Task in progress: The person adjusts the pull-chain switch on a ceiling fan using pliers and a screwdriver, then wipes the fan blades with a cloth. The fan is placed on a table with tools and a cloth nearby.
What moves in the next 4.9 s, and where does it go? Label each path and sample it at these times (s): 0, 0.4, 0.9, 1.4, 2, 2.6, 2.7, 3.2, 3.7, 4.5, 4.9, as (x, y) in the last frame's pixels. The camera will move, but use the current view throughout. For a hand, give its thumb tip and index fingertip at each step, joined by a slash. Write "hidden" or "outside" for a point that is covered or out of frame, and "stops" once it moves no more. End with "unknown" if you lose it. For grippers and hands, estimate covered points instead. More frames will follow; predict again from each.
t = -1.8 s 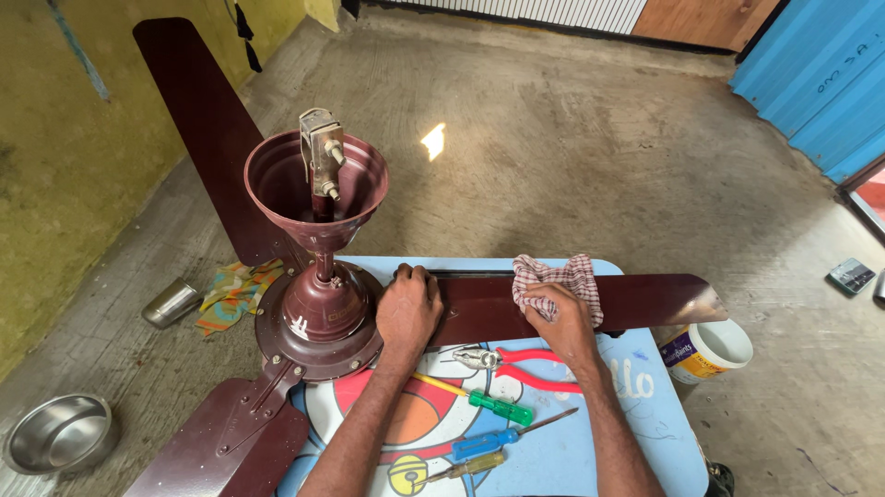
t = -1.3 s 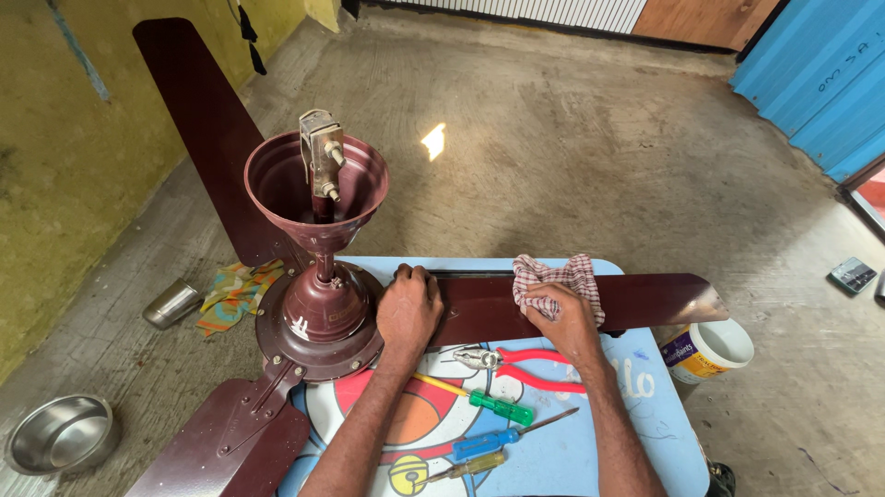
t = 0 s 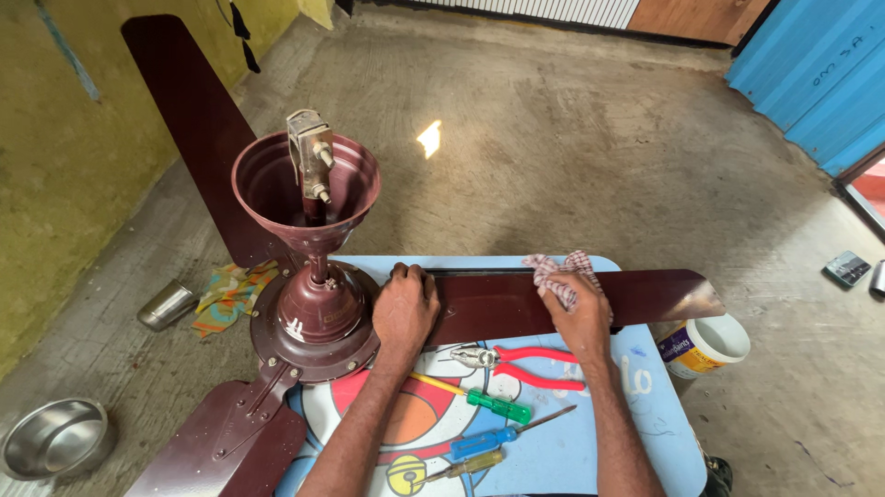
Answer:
green-handled screwdriver with yellow shaft: (470, 396) (470, 396) (465, 391) (591, 351) (570, 339) (568, 339) (566, 338) (566, 339) (567, 339) (565, 340) (549, 345)
blue-handled screwdriver: (512, 433) (512, 433) (494, 441) (511, 433) stops
left hand: (429, 279)/(419, 282) (439, 279)/(425, 278) (459, 305)/(424, 278) (457, 298)/(424, 276) stops
right hand: (541, 292)/(548, 278) (573, 287)/(576, 275) (461, 402)/(456, 384) (579, 348)/(580, 327) (564, 341)/(560, 327) (558, 338)/(555, 327) (559, 338)/(556, 327) (560, 339)/(556, 327) (559, 339)/(555, 328) (558, 340)/(556, 330) (545, 342)/(544, 328)

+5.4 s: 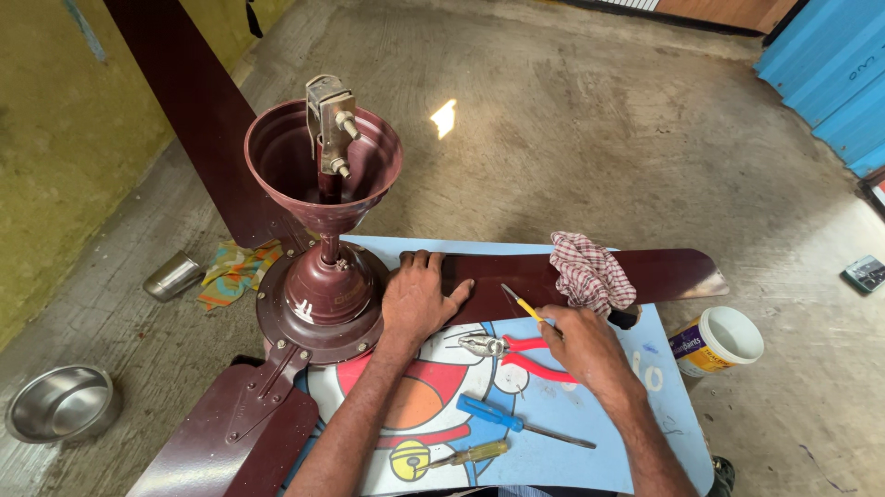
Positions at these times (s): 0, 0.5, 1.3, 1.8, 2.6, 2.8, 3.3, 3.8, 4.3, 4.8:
red and white checkered cloth: (590, 275) (590, 275) (576, 272) (506, 282) (653, 278) (641, 273) (631, 276) stops
green-handled screwdriver with yellow shaft: (546, 326) (545, 322) (599, 301) (503, 325) (654, 317) (626, 326) (622, 336) stops
left hand: (470, 285)/(434, 264) (470, 284)/(434, 262) (461, 274)/(436, 257) (442, 279)/(436, 261) (448, 274)/(436, 261) (462, 276)/(437, 259) (545, 306)/(516, 264) stops
right hand: (540, 327)/(540, 315) (540, 322)/(540, 308) (583, 272)/(592, 259) (471, 292)/(486, 266) (624, 290)/(641, 281) (600, 299)/(626, 270) (598, 311)/(617, 279) stops

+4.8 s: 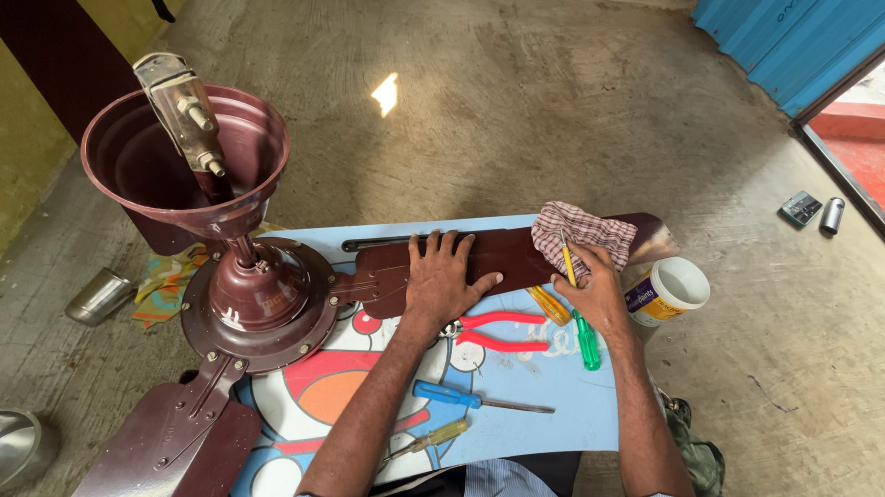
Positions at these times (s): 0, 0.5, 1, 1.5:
left hand: (501, 279)/(468, 238) (507, 301)/(466, 234) (489, 306)/(463, 241) (491, 308)/(458, 239)

